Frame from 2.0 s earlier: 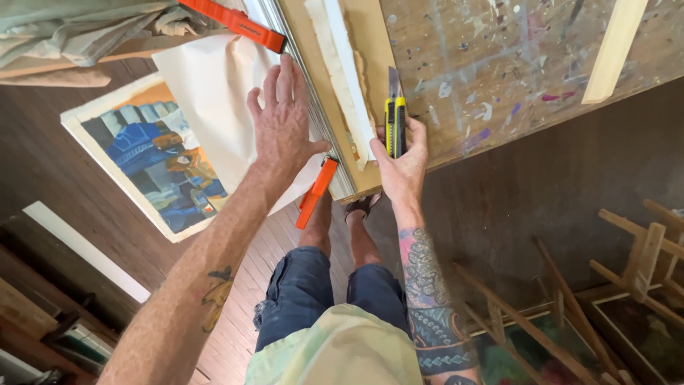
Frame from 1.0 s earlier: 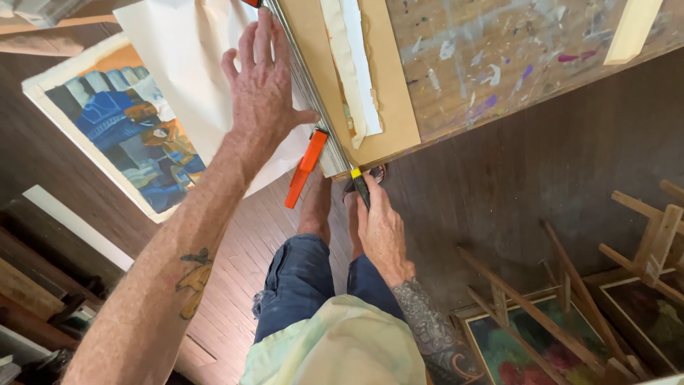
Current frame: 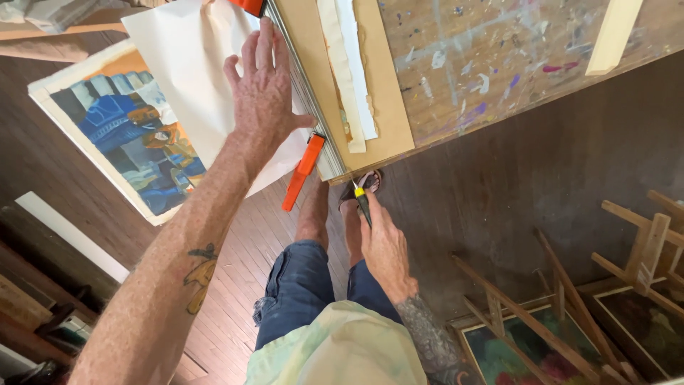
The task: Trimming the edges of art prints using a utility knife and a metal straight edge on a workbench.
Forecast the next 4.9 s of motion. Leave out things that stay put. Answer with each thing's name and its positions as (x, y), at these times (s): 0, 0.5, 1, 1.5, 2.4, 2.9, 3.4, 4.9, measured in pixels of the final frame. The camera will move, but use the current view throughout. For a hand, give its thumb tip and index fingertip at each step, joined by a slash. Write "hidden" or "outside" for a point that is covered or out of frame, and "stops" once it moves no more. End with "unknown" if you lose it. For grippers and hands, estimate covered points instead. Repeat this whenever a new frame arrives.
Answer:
yellow and black utility knife: (363, 205) (367, 110) (427, 102) (513, 5) outside outside hidden hidden
bunch of paper offcut strips: (347, 66) (344, 51) (370, 62) outside outside hidden hidden hidden
orange spring clamp: (303, 171) (303, 171) (303, 171) (303, 171) (303, 171) (303, 171) (307, 168) outside
left hand: (316, 126)/(277, 32) (318, 125)/(279, 34) (312, 127)/(283, 40) (316, 124)/(287, 40) (306, 126)/(289, 44) (311, 122)/(286, 44) (312, 131)/(281, 44) (312, 132)/(281, 48)
right hand: (358, 222)/(365, 195) (345, 134)/(374, 114) (393, 114)/(420, 96) (472, 11)/outside outside outside (270, 189)/(304, 176) (475, 29)/(530, 19)

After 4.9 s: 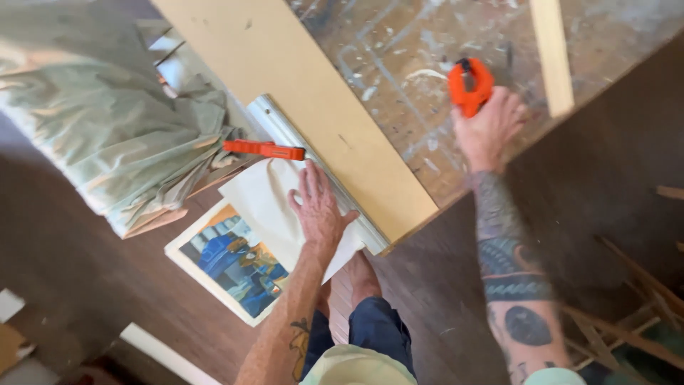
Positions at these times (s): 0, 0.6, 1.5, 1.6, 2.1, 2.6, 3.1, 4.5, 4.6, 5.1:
orange spring clamp: (265, 150) (265, 150) (288, 157) (289, 157) (199, 124) outside outside stops
metal straight edge: (324, 173) (324, 173) (324, 173) (324, 173) (324, 173) (324, 173) (314, 171) (551, 40) (616, 3) outside
white paper sheet: (278, 212) (278, 212) (278, 212) (278, 212) (278, 212) (278, 212) (278, 207) (335, 146) (349, 127) (376, 136)
painting of a man in a cowboy hat: (246, 255) (246, 255) (246, 255) (246, 255) (246, 255) (246, 255) (242, 253) (306, 223) (327, 219) (390, 220)
left hand: (355, 218)/(319, 169) (331, 202)/(318, 169) (260, 165)/(264, 154) (261, 163)/(263, 154) (185, 140)/(184, 128) (292, 24)/outside (249, 173)/(248, 164) (278, 166)/(276, 163) (290, 165)/(287, 164) (331, 198)/(331, 195)
right hand: (451, 113)/(489, 96) (332, 197)/(343, 184) (329, 199)/(333, 192) (328, 198)/(333, 192) (328, 200)/(332, 194) (328, 199)/(332, 193) (327, 201)/(335, 192) (564, 96)/(569, 86) (617, 57)/(620, 49) (633, 2)/outside

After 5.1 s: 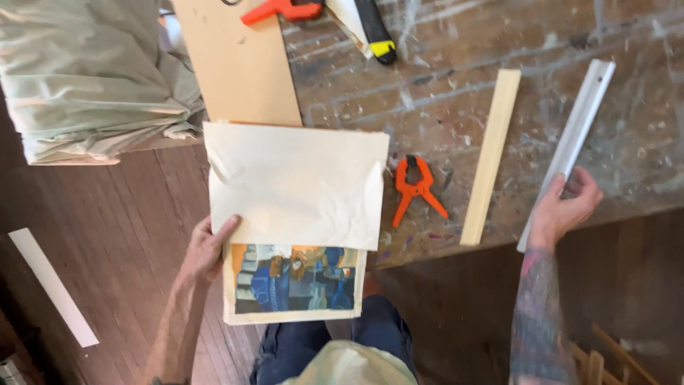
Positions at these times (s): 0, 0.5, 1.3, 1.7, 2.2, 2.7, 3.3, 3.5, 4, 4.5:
orange spring clamp: (415, 188) (415, 188) (415, 188) (415, 188) (415, 188) (450, 149) (459, 143) stops
metal straight edge: (566, 153) (531, 179) stops
white paper sheet: (296, 185) (274, 170) (488, 65) (506, 60) (398, 116) stops
painting of a man in a cowboy hat: (295, 255) (296, 237) (300, 196) (298, 195) (295, 194) (295, 191) (290, 186) (288, 185) (287, 189) (285, 191)
left hand: (236, 217)/(241, 212) (240, 206)/(241, 205) (236, 206)/(244, 200) (232, 206)/(241, 200) (231, 205)/(238, 200) (234, 202)/(238, 198) (229, 200)/(233, 196) (228, 198)/(233, 195) (224, 197)/(229, 194) (225, 209)/(230, 203)
right hand: (551, 179)/(561, 169) (347, 176)/(360, 157) (540, 129)/(553, 111) (554, 125)/(570, 112) (386, 180)/(428, 148) (429, 162)/(458, 128) (392, 205)/(401, 181) (383, 221)/(389, 202) (372, 247)/(373, 231) (365, 254)/(373, 236)

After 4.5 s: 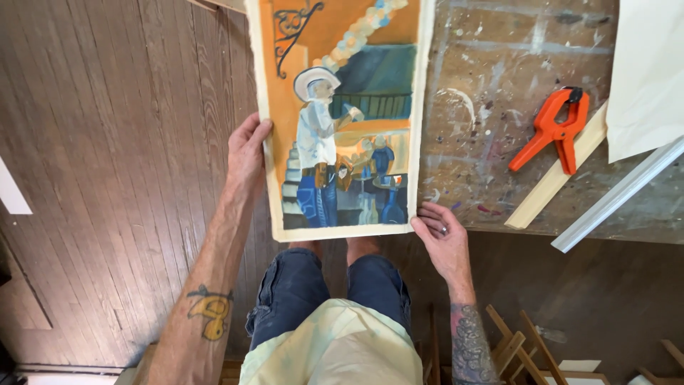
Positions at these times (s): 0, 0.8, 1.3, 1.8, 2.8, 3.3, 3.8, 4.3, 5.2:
painting of a man in a cowboy hat: (342, 120) (315, 129) (316, 137) (308, 134) (300, 122) (297, 118) (299, 119) stops
left hand: (272, 120)/(277, 113) (292, 207)/(286, 195) (275, 209)/(284, 223) (196, 130)/(200, 136) (187, 111)/(202, 121) (198, 106)/(190, 100) (208, 105)/(200, 102) (210, 106)/(202, 103) (221, 104)/(204, 104)
right hand: (415, 219)/(425, 202) (434, 105)/(440, 74) (434, 97)/(443, 71) (412, 173)/(428, 153) (396, 163)/(410, 141) (363, 174)/(390, 142) stops

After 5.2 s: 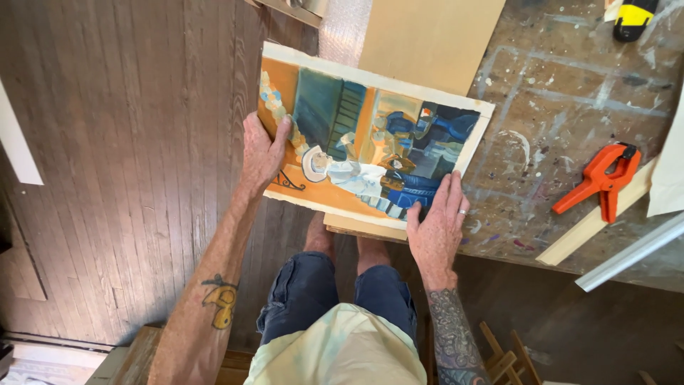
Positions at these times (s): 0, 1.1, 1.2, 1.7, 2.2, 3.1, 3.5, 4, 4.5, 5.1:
left hand: (287, 119)/(267, 114) (233, 105)/(255, 102) (234, 83)/(258, 88) (245, 54)/(267, 88) (232, 155)/(249, 150) (248, 141)/(258, 152) (244, 139)/(260, 155) (246, 135)/(265, 154) (256, 131)/(264, 156) (242, 125)/(265, 143)

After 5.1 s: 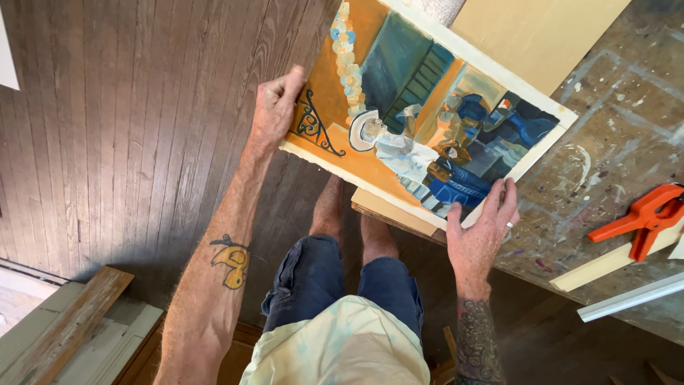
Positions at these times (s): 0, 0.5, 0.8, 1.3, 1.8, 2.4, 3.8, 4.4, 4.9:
left hand: (298, 69)/(314, 98) (304, 64)/(302, 92) (305, 64)/(314, 81) (305, 63)/(317, 76) (304, 56)/(314, 79) (310, 56)/(314, 79) (325, 44)/(300, 19) (297, 9)/(332, 32) (281, 3)/(305, 12)

